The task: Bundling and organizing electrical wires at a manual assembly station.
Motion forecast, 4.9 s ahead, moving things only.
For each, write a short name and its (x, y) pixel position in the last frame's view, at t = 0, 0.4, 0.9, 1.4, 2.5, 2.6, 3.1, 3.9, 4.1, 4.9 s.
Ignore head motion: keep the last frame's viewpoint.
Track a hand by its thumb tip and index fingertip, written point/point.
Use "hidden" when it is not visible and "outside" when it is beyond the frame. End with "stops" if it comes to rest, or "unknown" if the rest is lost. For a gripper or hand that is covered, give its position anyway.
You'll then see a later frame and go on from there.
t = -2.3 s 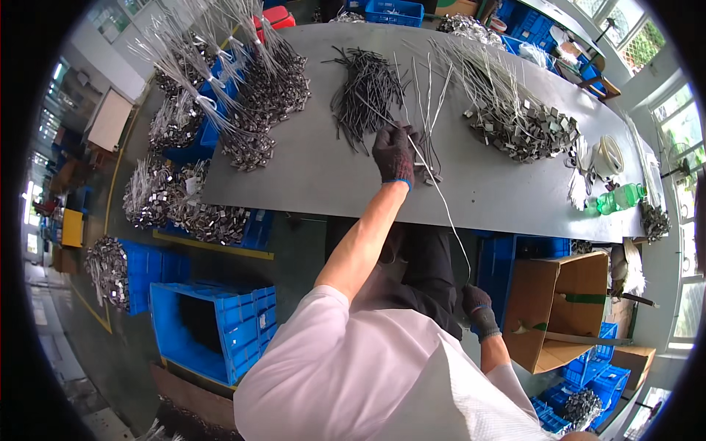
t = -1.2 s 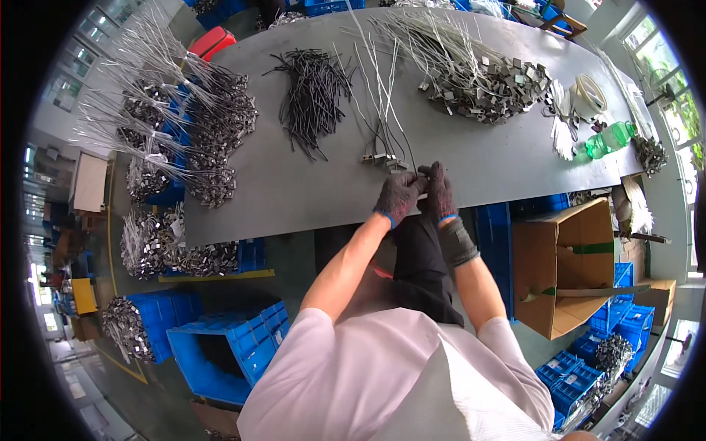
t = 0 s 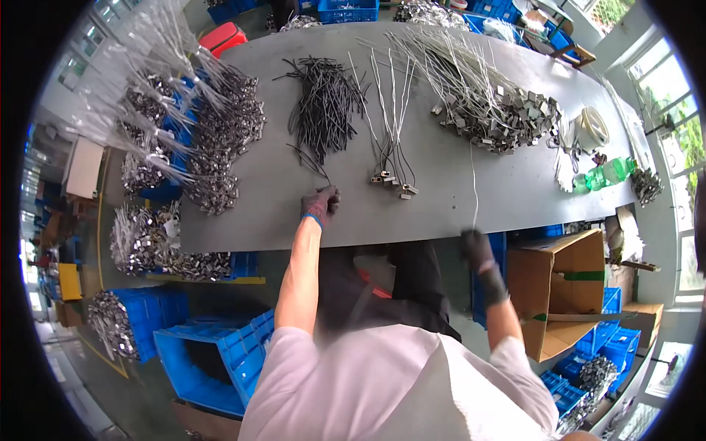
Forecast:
white wire with metal terminal: (474, 182) (471, 226) (438, 218) (448, 122) hidden hidden hidden hidden hidden hidden
white wire with metal terminal: hidden hidden hidden hidden hidden hidden (477, 106) (477, 266) (478, 240) (440, 219)
thin black sleeve: (317, 166) (398, 165) (388, 137) (450, 189) (409, 166) (409, 166) (409, 166) hidden hidden hidden
thin black sleeve: hidden hidden hidden hidden hidden (298, 150) (301, 159) (368, 153) (409, 162) (423, 169)
left hand: (333, 188)/(334, 190) (398, 178)/(398, 178) (402, 146)/(404, 148) (449, 219)/(449, 221) (314, 168)/(306, 169) (316, 168)/(308, 169) (318, 171)/(319, 179) (375, 169)/(376, 169) (414, 179)/(414, 178) (443, 196)/(441, 203)
right hand: (465, 244)/(465, 237) (464, 320)/(462, 317) (462, 305)/(461, 302) (454, 214)/(464, 201) (487, 167)/(496, 167) (493, 149)/(509, 148) (484, 164)/(486, 174) (467, 349)/(466, 348) (466, 333)/(464, 330) (457, 297)/(455, 291)

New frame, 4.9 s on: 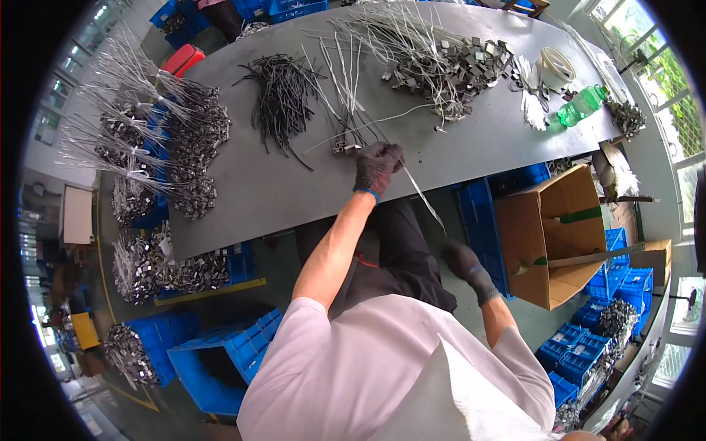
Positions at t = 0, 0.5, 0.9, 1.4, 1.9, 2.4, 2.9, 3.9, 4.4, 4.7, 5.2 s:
white wire with metal terminal: (408, 175) (376, 97) (352, 103) (349, 103) hidden hidden hidden hidden hidden hidden hidden
white wire with metal terminal: hidden hidden (437, 69) (454, 88) (482, 190) (466, 231) (406, 166) (410, 179) (339, 103) (364, 98) hidden
thin black sleeve: (375, 128) (394, 150) (360, 143) (355, 136) hidden hidden hidden hidden hidden hidden hidden
thin black sleeve: (299, 158) (299, 158) (299, 158) (299, 158) (299, 158) (288, 155) (336, 131) (373, 126) (406, 164) (386, 134) hidden
left hand: (400, 148)/(401, 156) (410, 181)/(410, 182) (373, 166)/(373, 174) (365, 156)/(362, 166) (334, 143)/(326, 149) (306, 166)/(300, 169) (362, 136)/(365, 135) (393, 142)/(394, 147) (429, 192)/(432, 193) (395, 158)/(396, 166) (362, 131)/(364, 140)
right hand: (446, 253)/(444, 248) (408, 175)/(408, 164) (464, 118)/(465, 109) (473, 145)/(468, 149) (474, 278)/(474, 276) (462, 318)/(461, 315) (451, 254)/(448, 251) (449, 266)/(449, 263) (435, 185)/(429, 180) (456, 135)/(456, 131) (478, 125)/(481, 128)

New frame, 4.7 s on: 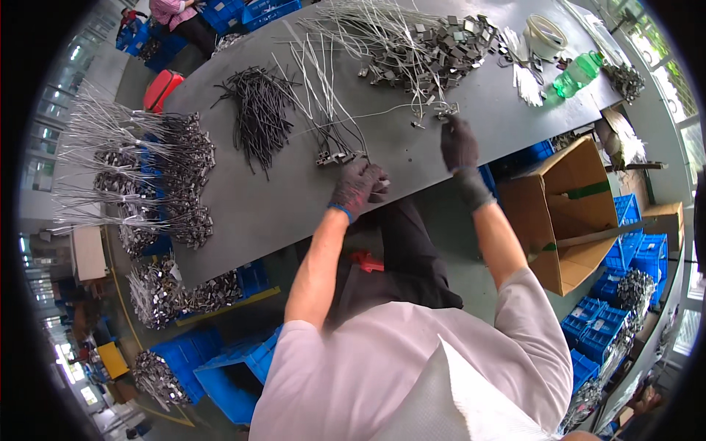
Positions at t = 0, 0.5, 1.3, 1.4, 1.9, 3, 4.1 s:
white wire with metal terminal: hidden (403, 107) (462, 169) (457, 182) (460, 209) (378, 123) hidden
thin black sleeve: hidden hidden hidden hidden (305, 152) (373, 122) hidden
left hand: (379, 164)/(383, 172) (342, 139)/(346, 149) (295, 135)/(290, 141) (297, 134)/(293, 140) (317, 170)/(318, 173) (396, 144)/(401, 151) (307, 149)/(305, 151)
right hand: (444, 127)/(444, 122) (468, 111)/(471, 113) (491, 256)/(489, 254) (479, 270)/(480, 265) (481, 304)/(481, 304) (439, 236)/(440, 232) (451, 113)/(456, 109)

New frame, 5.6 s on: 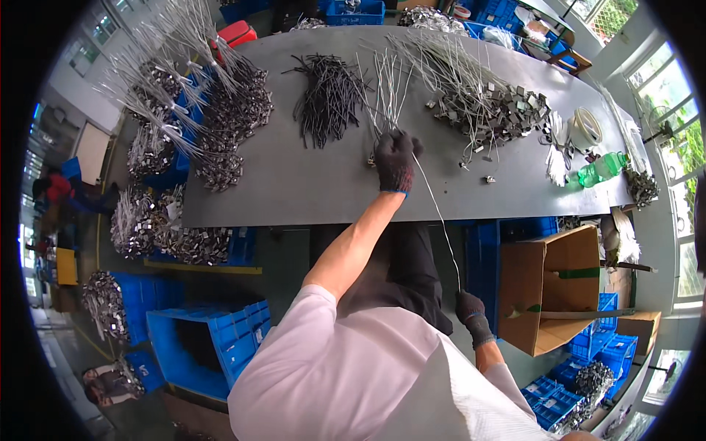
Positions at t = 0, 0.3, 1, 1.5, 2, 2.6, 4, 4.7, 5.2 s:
white wire with metal terminal: (436, 205) (435, 165) (416, 127) hidden hidden hidden hidden hidden hidden
white wire with metal terminal: hidden hidden hidden (490, 128) (497, 157) (471, 239) (428, 144) (421, 154) (418, 144)
thin black sleeve: (384, 118) (428, 137) (432, 177) hidden hidden hidden hidden hidden hidden
thin black sleeve: hidden hidden hidden hidden (295, 132) (349, 162) (441, 167) (434, 188) (430, 189)
left hand: (404, 133)/(407, 137) (446, 167)/(444, 173) (443, 210)/(440, 208) (381, 142)/(373, 144) (324, 142)/(314, 142) (362, 178)/(365, 180) (455, 187)/(458, 196) (445, 204)/(447, 210) (440, 217)/(441, 222)
right hand: (461, 299)/(460, 299) (452, 268)/(453, 267) (431, 218)/(448, 195) (483, 173)/(494, 169) (483, 221)/(487, 215) (454, 331)/(455, 325) (439, 252)/(439, 248) (443, 253)/(452, 228) (439, 229)/(443, 207)

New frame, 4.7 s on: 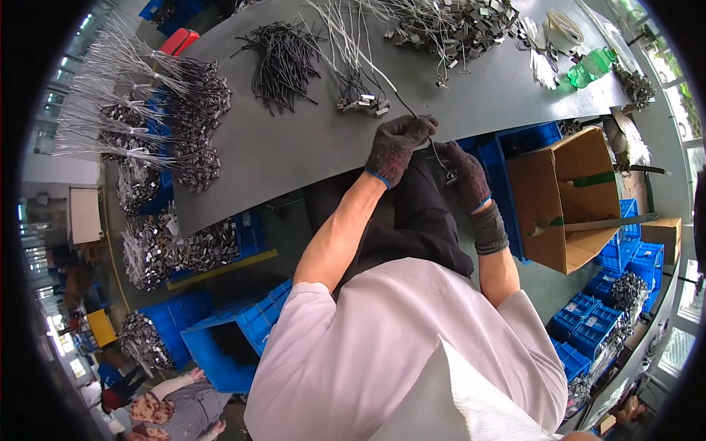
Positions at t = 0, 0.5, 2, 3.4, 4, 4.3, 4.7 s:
white wire with metal terminal: hidden hidden (444, 41) (428, 152) (374, 42) hidden hidden
white wire with metal terminal: hidden hidden hidden (438, 48) (438, 48) (438, 45) (459, 77)
thin black sleeve: hidden hidden (373, 112) (378, 81) (392, 82) hidden hidden
left hand: (427, 124)/(432, 131) (426, 139)/(429, 145) (381, 123)/(384, 123) (402, 96)/(403, 103) (408, 105)/(407, 115) (298, 96)/(284, 102) (286, 114)/(281, 116)
right hand: (441, 179)/(442, 148) (429, 153)/(427, 129) (445, 108)/(445, 116) (472, 234)/(473, 233) (417, 120)/(426, 101) (416, 109)/(429, 108) (454, 149)/(454, 154)

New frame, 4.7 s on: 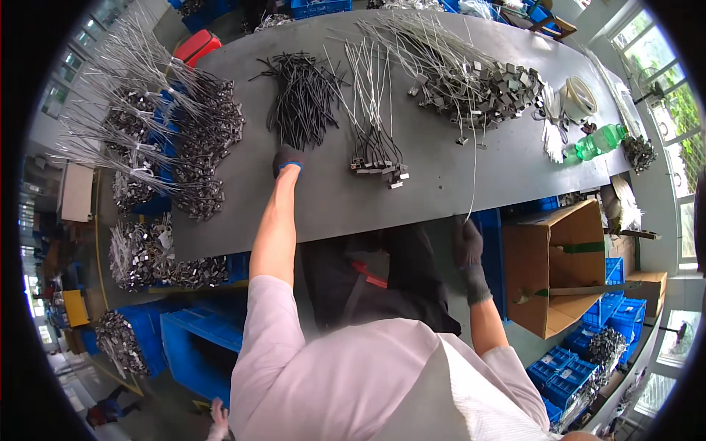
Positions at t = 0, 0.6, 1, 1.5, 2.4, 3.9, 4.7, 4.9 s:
white wire with metal terminal: (475, 149) (446, 190) (417, 194) (418, 148) hidden hidden hidden hidden
white wire with metal terminal: hidden hidden hidden hidden (448, 81) (416, 192) (396, 113) (423, 105)
thin black sleeve: (284, 138) (386, 151) (362, 123) (421, 152) hidden hidden hidden hidden
thin black sleeve: hidden hidden hidden hidden hidden (362, 131) (431, 185) (431, 172)
left hand: (297, 155)/(291, 155) (393, 165)/(394, 163) (372, 132)/(374, 134) (436, 180)/(436, 187) (316, 146)/(297, 151) (375, 146)/(374, 143) (443, 209)/(443, 210) (438, 204)/(438, 204)
right hand: (459, 222)/(457, 225) (459, 287)/(459, 284) (463, 283)/(465, 284) (452, 248)/(451, 241) (450, 135)/(462, 133) (464, 283)/(463, 281) (440, 229)/(447, 213) (428, 203)/(435, 191)

